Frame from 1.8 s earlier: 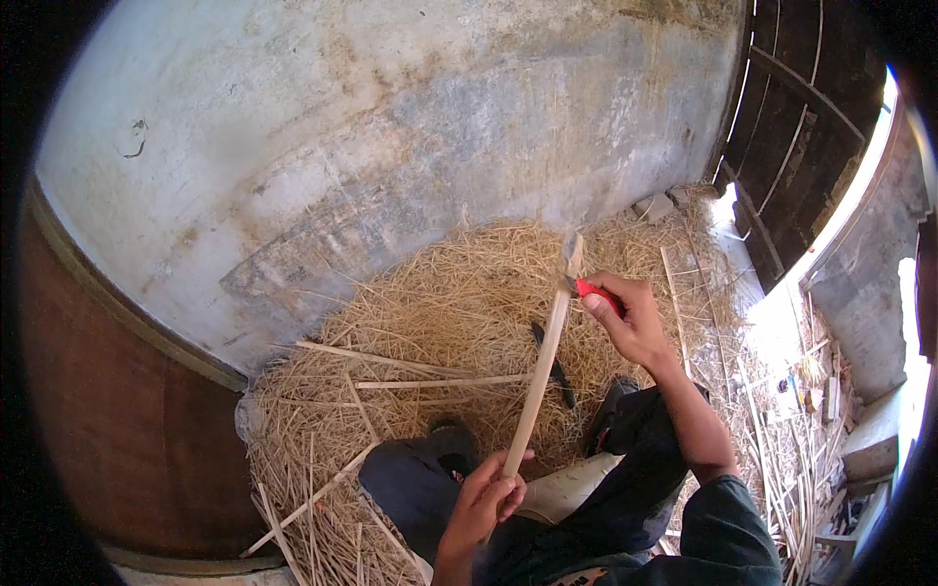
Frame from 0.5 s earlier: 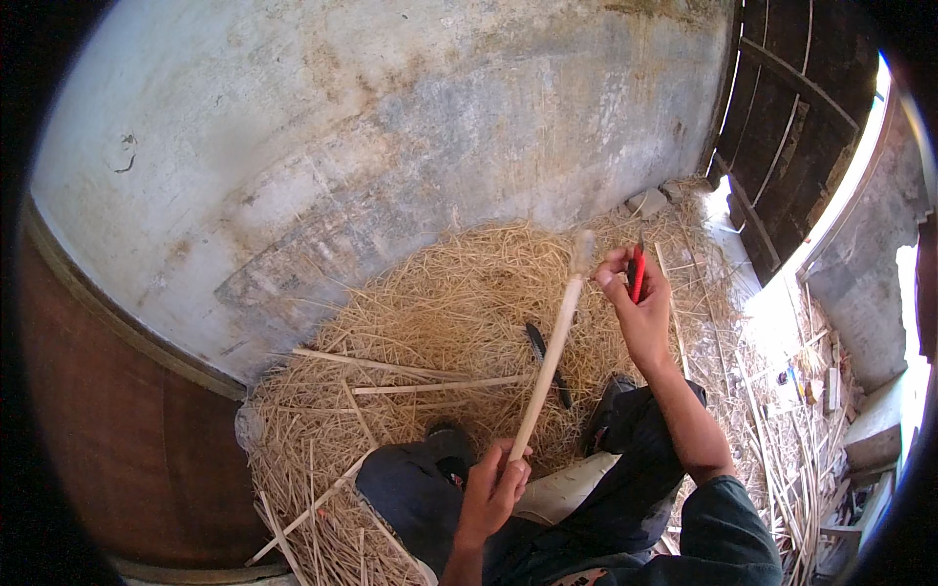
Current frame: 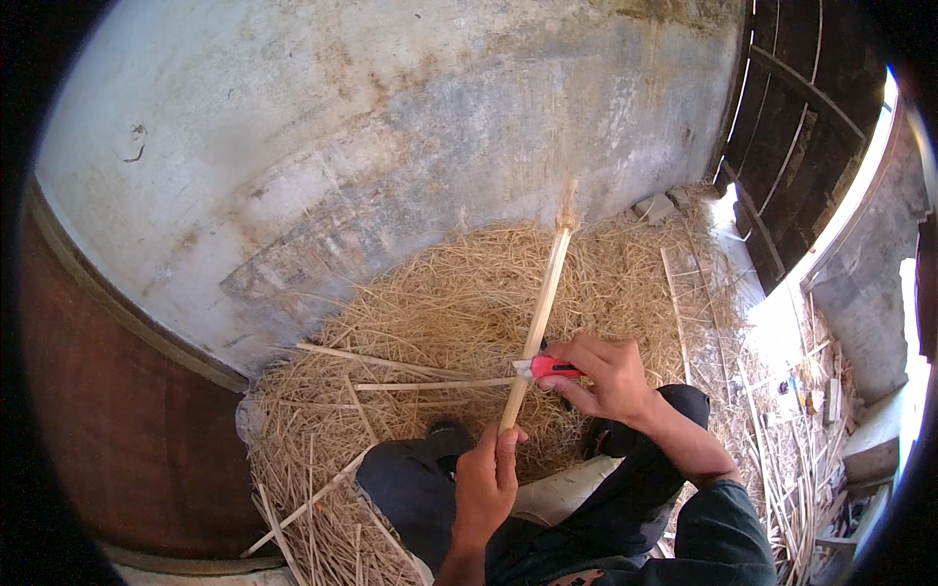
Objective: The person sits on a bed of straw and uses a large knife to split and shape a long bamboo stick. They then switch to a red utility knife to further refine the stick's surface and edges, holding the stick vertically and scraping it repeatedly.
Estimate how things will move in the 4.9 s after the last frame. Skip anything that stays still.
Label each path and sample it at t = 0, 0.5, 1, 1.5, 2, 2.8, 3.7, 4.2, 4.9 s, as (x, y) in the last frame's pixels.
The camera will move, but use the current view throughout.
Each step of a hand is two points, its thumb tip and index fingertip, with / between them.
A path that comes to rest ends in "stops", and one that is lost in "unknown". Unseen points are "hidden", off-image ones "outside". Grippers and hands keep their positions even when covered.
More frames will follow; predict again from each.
long split bamboo stick: (538, 327) (531, 331) (533, 346) (535, 374) (532, 375) (546, 371) (558, 372) (558, 373) (559, 362)
red utility knife: (554, 368) (552, 369) (568, 327) (582, 303) (581, 306) hidden (639, 276) (633, 284) (644, 283)
left hand: (510, 430)/(519, 437) (509, 444)/(505, 452) (508, 454)/(508, 465) (513, 476)/(509, 486) (507, 472)/(510, 477) (501, 459)/(522, 465) (523, 455)/(541, 463) (526, 450)/(548, 463) (531, 442)/(545, 427)
right hand: (546, 382)/(549, 356) (541, 383)/(544, 361) (555, 338)/(562, 319) (568, 313)/(577, 295) (571, 316)/(582, 297) (628, 256)/(614, 275) (606, 279)/(611, 287) (607, 275)/(604, 276) (600, 286)/(603, 276)

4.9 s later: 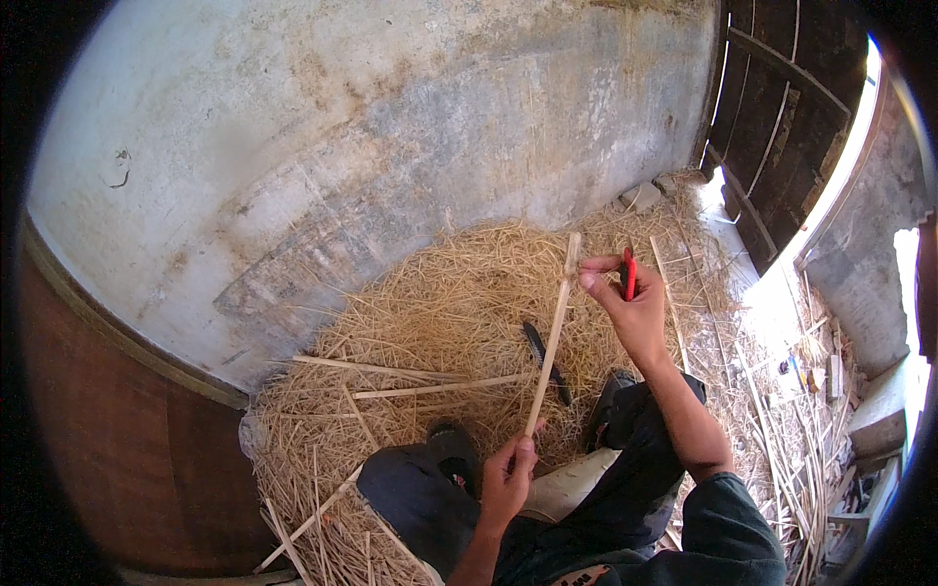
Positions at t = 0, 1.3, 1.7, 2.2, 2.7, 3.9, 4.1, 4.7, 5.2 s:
long split bamboo stick: (550, 359) (548, 374) (540, 369) (529, 356) (555, 375) (550, 367) (549, 368) (552, 378) (525, 374)
red utility knife: (629, 274) (612, 282) (604, 290) (598, 294) (624, 271) (616, 281) (606, 282) (633, 265) (611, 273)
left hand: (526, 441)/(540, 425) (532, 446)/(554, 434) (541, 447)/(548, 431) (507, 437)/(496, 426) (535, 442)/(561, 443) (537, 441)/(551, 436) (536, 442)/(549, 437) (534, 447)/(555, 451) (514, 443)/(538, 449)
right hand: (584, 280)/(587, 269) (584, 273)/(579, 280) (562, 297)/(561, 297) (573, 296)/(581, 287) (584, 274)/(579, 269) (579, 279)/(585, 271) (582, 278)/(600, 284) (598, 262)/(602, 265) (590, 278)/(606, 278)

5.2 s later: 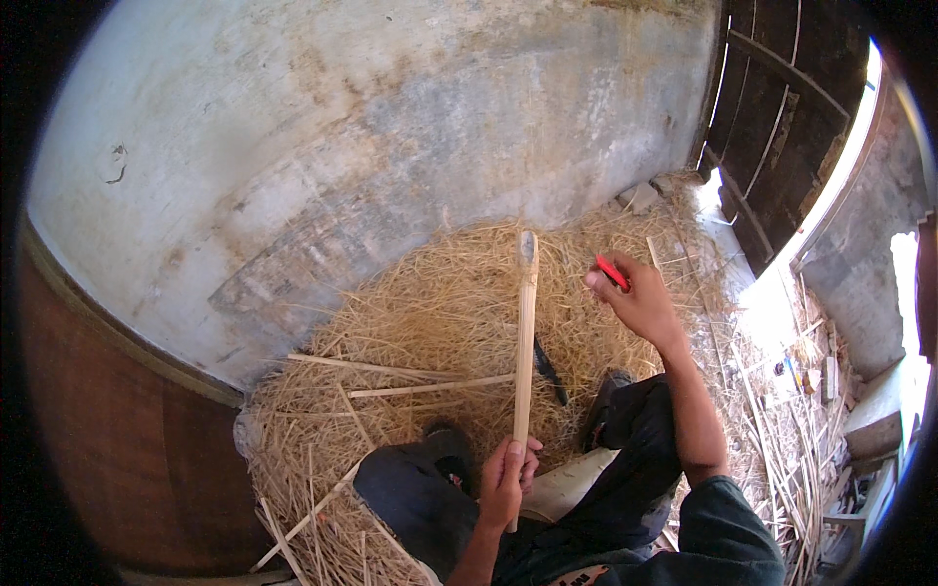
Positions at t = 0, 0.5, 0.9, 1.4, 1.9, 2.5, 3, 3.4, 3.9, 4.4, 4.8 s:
long split bamboo stick: (525, 374) (524, 362) (507, 331) (496, 302) (509, 314) (531, 373) (530, 382) (521, 378) (541, 375) (542, 372) (504, 316)
red utility knife: (611, 272) (557, 334) (535, 369) (519, 387) (536, 355) (576, 294) (578, 295) (622, 259) (615, 273) (614, 268) (551, 341)
left hand: (514, 443)/(537, 449) (510, 449)/(531, 454) (497, 429)/(517, 435) (501, 402)/(507, 416) (504, 414)/(514, 439) (522, 453)/(526, 476) (505, 474)/(525, 497) (501, 466)/(524, 485) (508, 463)/(528, 482) (511, 462)/(527, 479) (491, 434)/(507, 443)
right hand: (591, 277)/(606, 277) (552, 347)/(554, 324) (530, 389)/(530, 359) (520, 404)/(515, 371) (531, 371)/(530, 345) (564, 303)/(570, 286) (563, 302)/(570, 286) (603, 264)/(593, 261) (573, 284)/(576, 282) (578, 279)/(579, 278) (540, 354)/(543, 329)

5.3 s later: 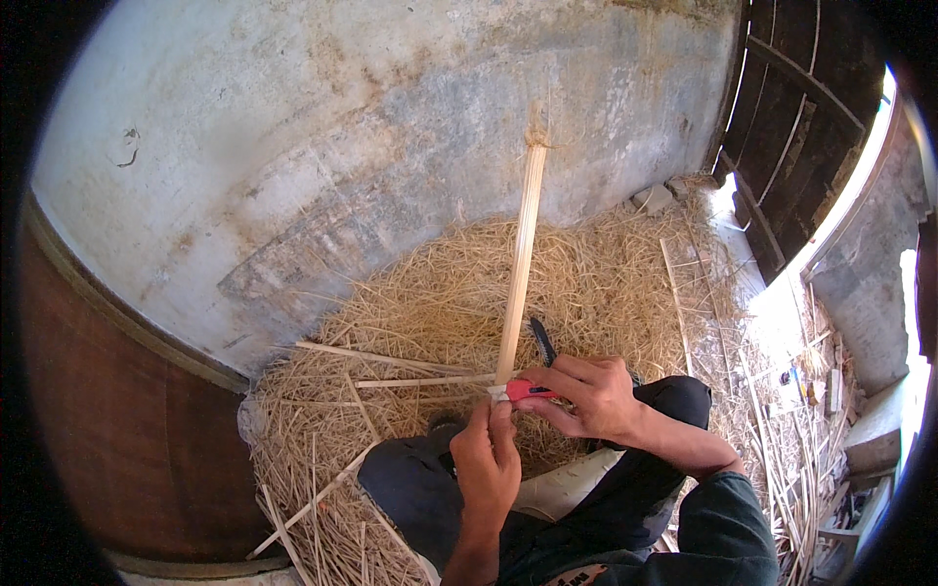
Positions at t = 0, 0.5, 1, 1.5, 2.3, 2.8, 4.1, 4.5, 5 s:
long split bamboo stick: (519, 286) (528, 289) (527, 301) (549, 343) (555, 361) (544, 356) (556, 368) (560, 367) (525, 312)
red utility knife: (528, 390) (538, 378) (545, 361) (600, 277) (619, 254) (638, 275) (638, 266) (642, 262) (556, 350)
left hand: (503, 403)/(508, 407) (505, 413)/(512, 419) (506, 419)/(515, 428) (517, 450)/(524, 457) (512, 465)/(534, 470) (511, 456)/(524, 450) (514, 459)/(529, 457) (518, 459)/(538, 467) (505, 430)/(524, 432)
right hand: (528, 408)/(528, 377) (535, 390)/(536, 366) (541, 371)/(540, 351) (590, 281)/(593, 265) (625, 251)/(608, 272) (606, 272)/(618, 234) (607, 271)/(603, 275) (618, 262)/(611, 259) (555, 360)/(555, 334)

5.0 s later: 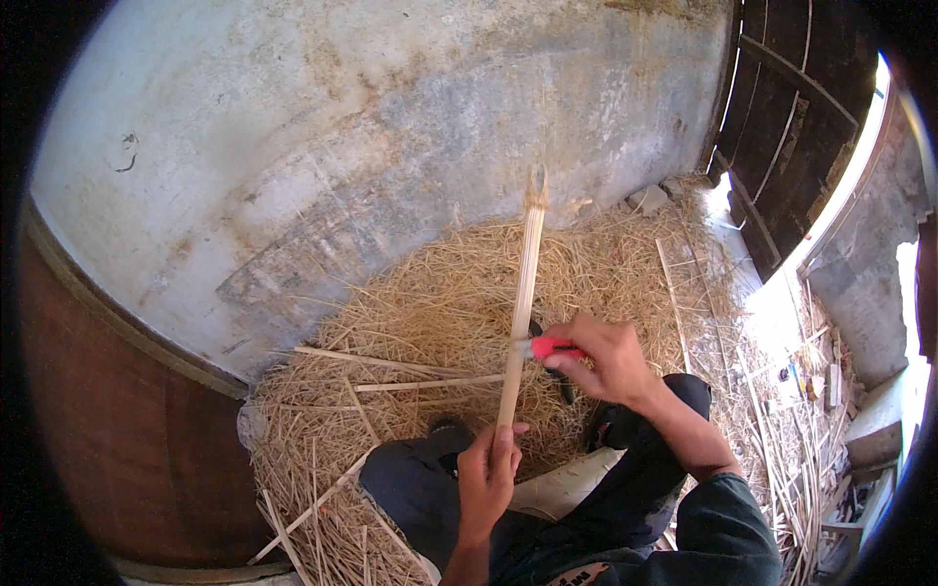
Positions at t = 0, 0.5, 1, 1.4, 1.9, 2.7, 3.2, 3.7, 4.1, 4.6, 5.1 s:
long split bamboo stick: (523, 312) (520, 293) (541, 337) (540, 364) (555, 374) (556, 372) (549, 363) (470, 372) (451, 386) (520, 383) (551, 356)
red utility knife: (554, 349) (538, 369) (583, 295) (589, 279) (659, 231) (637, 264) (678, 249) (577, 319) (585, 345) (638, 297) (669, 225)
left hand: (505, 429)/(523, 431) (505, 415)/(517, 429) (517, 444)/(526, 461) (517, 467)/(524, 483) (523, 474)/(533, 486) (521, 460)/(534, 475) (511, 454)/(527, 470) (516, 399)/(527, 391) (524, 377)/(529, 373) (495, 416)/(471, 390) (471, 430)/(468, 441)
right hand: (553, 358)/(552, 332) (535, 384)/(534, 360) (570, 306)/(574, 289) (580, 285)/(585, 269) (653, 232)/(645, 228) (600, 272)/(602, 266) (654, 233)/(648, 230) (556, 343)/(551, 320) (570, 372)/(568, 362) (616, 338)/(611, 335) (677, 229)/(656, 226)

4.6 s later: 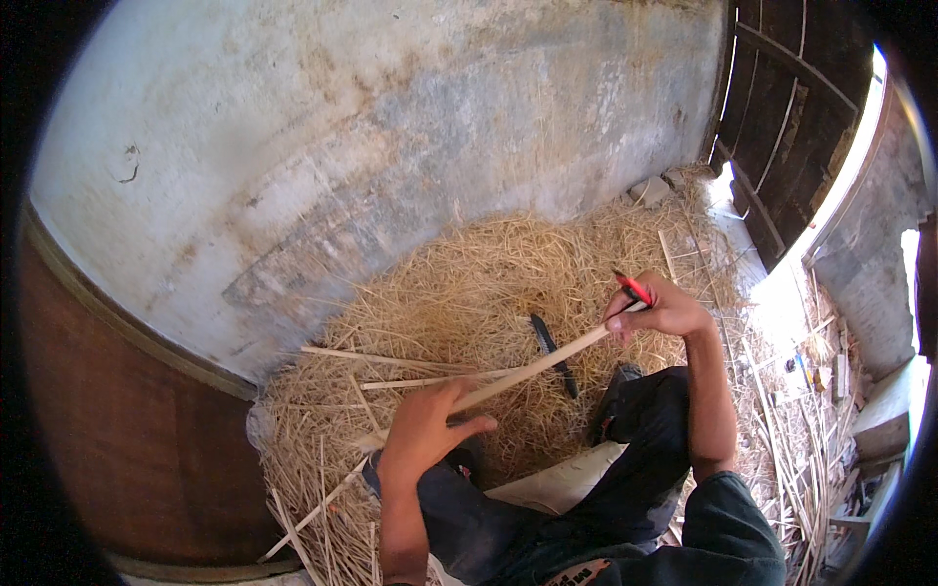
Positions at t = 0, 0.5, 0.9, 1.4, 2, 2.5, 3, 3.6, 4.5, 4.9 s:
long split bamboo stick: (516, 377) (546, 350) (530, 247) (549, 250) (553, 269) (547, 284) (536, 307) (542, 373) (559, 317) (554, 299)
red utility knife: (633, 289) (662, 215) (605, 283) (548, 374) (563, 347) (564, 339) (561, 327) (629, 220) (594, 314) (580, 370)
left hand: (492, 410)/(469, 385) (469, 425)/(466, 435) (501, 393)/(524, 406) (530, 385)/(527, 385) (521, 395)/(525, 403) (516, 411)/(520, 424) (511, 428)/(515, 441) (505, 485)/(515, 495) (521, 424)/(535, 421) (525, 413)/(538, 418)
right hand: (611, 330)/(607, 327) (671, 218)/(650, 216) (604, 291)/(602, 279) (541, 391)/(543, 360) (553, 362)/(557, 338) (553, 352)/(558, 328) (554, 334)/(557, 313) (626, 229)/(632, 231) (553, 331)/(551, 321) (565, 381)/(570, 357)

